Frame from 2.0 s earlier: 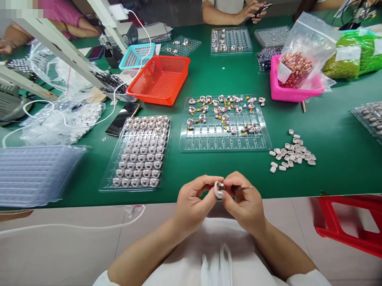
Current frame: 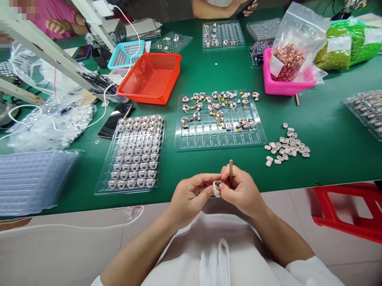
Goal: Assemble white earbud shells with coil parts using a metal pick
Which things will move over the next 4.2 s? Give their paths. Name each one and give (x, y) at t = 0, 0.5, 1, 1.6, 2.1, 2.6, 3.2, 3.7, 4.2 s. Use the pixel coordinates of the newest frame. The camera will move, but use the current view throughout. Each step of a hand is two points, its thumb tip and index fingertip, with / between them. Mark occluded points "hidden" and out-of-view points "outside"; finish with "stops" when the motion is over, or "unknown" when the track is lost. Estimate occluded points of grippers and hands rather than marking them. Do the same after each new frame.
metal tweezers: (231, 173) (243, 171) (231, 177) (232, 177) (233, 180) (235, 180) stops
left hand: (219, 188)/(223, 178) (215, 182)/(217, 177) (214, 183)/(214, 176) (215, 185)/(214, 179) (214, 185)/(217, 180) (217, 189)/(220, 183) (217, 188)/(219, 181) (215, 189)/(221, 185) (219, 191)/(219, 186)
right hand: (219, 186)/(225, 185) (231, 183)/(227, 183) (218, 188)/(218, 189) (220, 189)/(221, 190) (222, 188)/(224, 191) (221, 189)/(224, 188) (222, 187)/(223, 185) (220, 190)/(220, 188) (221, 185)/(220, 186)

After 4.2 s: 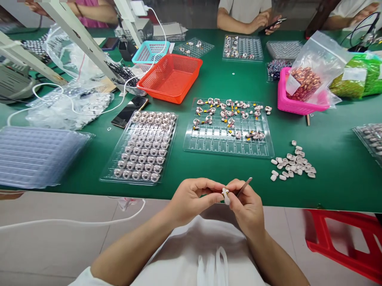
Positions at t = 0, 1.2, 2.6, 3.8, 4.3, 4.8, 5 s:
metal tweezers: (243, 188) (258, 199) (267, 209) (267, 196) (268, 240) hidden hidden
white clip earbud: (226, 195) (216, 188) (217, 186) (219, 193) (228, 192) (236, 187) (234, 186)
left hand: (225, 197)/(225, 192) (218, 186)/(217, 181) (220, 185)/(219, 180) (223, 191)/(222, 189) (232, 190)/(227, 191) (242, 185)/(236, 189) (241, 184)/(235, 188)
right hand: (227, 192)/(225, 193) (249, 201)/(246, 193) (249, 208)/(249, 197) (252, 199)/(246, 196) (250, 222)/(242, 220) (303, 175)/(294, 171) (285, 170)/(281, 169)

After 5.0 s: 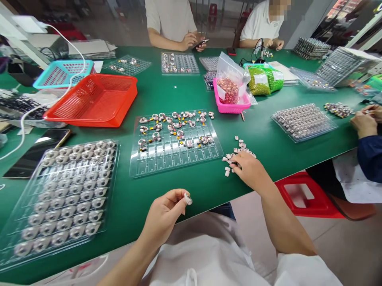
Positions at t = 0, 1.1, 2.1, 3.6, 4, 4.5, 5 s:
metal tweezers: hidden (187, 203) (190, 201) (194, 193) (194, 196) (190, 200) (188, 209)
white clip earbud: (187, 199) (172, 213) (166, 212) (179, 206) (179, 210) (174, 216) (172, 222)
small white shell cap: hidden (180, 202) (172, 210) (179, 202) (178, 205) (174, 210) (172, 215)
left hand: (192, 195)/(190, 199) (170, 212)/(177, 204) (169, 208)/(171, 205) (171, 212)/(182, 197) (174, 214)/(179, 200) (169, 220)/(175, 206) (170, 218)/(174, 211)
right hand: (233, 163)/(231, 164) (186, 205)/(179, 199) (179, 211)/(172, 207) (182, 203)/(175, 200) (181, 207)/(175, 205) (178, 212)/(174, 209) (176, 220)/(176, 216)

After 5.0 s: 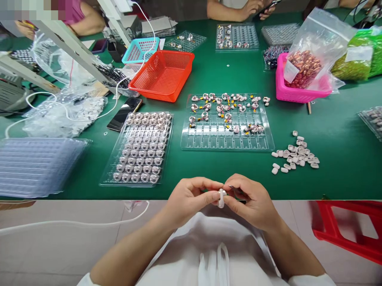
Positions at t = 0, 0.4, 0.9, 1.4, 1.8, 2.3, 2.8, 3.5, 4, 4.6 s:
metal tweezers: (238, 193) (241, 200) (253, 185) (258, 186) (253, 189) (234, 197) (216, 205) (211, 195) (210, 204) hidden
white clip earbud: (221, 199) (227, 202) (240, 198) (240, 199) (232, 197) (223, 189) (209, 192) (208, 191) (201, 195) (136, 129)
small white shell cap: (222, 192) (227, 195) (233, 196) (234, 197) (226, 195) (224, 186) hidden hidden hidden hidden
left hand: (223, 195)/(224, 190) (229, 196)/(222, 182) (241, 218)/(239, 180) (245, 216)/(240, 177) (233, 209)/(234, 179) (221, 193)/(222, 188) (211, 184)/(206, 190) (210, 187)/(204, 193) (203, 190)/(205, 194) (137, 130)/(139, 129)
right hand: (224, 198)/(225, 194) (226, 202)/(220, 191) (235, 202)/(227, 197) (234, 200)/(227, 199) (227, 198)/(221, 197) (226, 191)/(222, 183) (221, 198)/(210, 183) (211, 195)/(206, 185) (209, 198)/(200, 190) (215, 188)/(204, 179)

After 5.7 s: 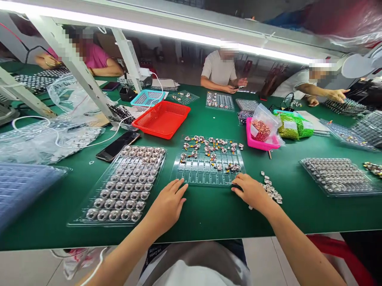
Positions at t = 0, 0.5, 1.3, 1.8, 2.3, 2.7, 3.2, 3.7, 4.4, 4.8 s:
metal tweezers: hidden hidden (221, 197) (222, 206) (227, 211) (222, 209) (221, 212) (220, 213) (219, 216) (219, 220)
white clip earbud with exposed coil: (236, 168) (236, 166) (217, 198) (216, 205) (217, 208) (213, 210) (208, 210) (206, 215) (207, 217) (207, 222)
white clip earbud with exposed coil: (230, 168) (230, 168) (212, 200) (211, 200) (209, 200) stops
left hand: (184, 197)/(189, 186) (188, 195)/(191, 183) (191, 205)/(195, 191) (207, 212)/(210, 197) (213, 220)/(215, 199) (210, 215)/(212, 211) (208, 214)/(207, 214) (206, 213)/(207, 214) (207, 215)/(208, 225) (209, 215)/(204, 216)
right hand: (234, 188)/(233, 187) (231, 170)/(233, 167) (217, 200)/(217, 199) (219, 210)/(214, 200) (224, 214)/(220, 206) (218, 218)/(216, 205) (215, 221)/(213, 206) (214, 219)/(213, 214) (216, 223)/(212, 218) (216, 225)/(214, 225)

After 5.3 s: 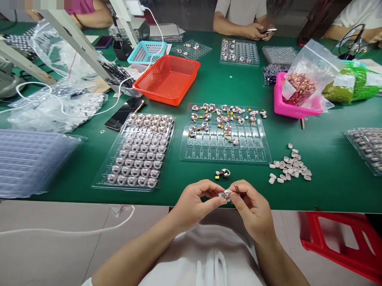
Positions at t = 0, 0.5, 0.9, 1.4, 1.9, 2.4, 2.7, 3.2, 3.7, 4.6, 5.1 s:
metal tweezers: (238, 190) (235, 192) (235, 191) (239, 197) (238, 200) (239, 199) (237, 195) (240, 201) (241, 202) (242, 199) (240, 190)
left hand: (227, 200)/(224, 195) (223, 193)/(222, 188) (220, 194)/(224, 190) (221, 195)/(227, 191) (223, 192)/(230, 186) (225, 192)/(224, 189) (221, 195)/(222, 191) (220, 195)/(224, 192) (225, 192)/(228, 187) (227, 196)/(228, 193) (227, 195)/(227, 190)

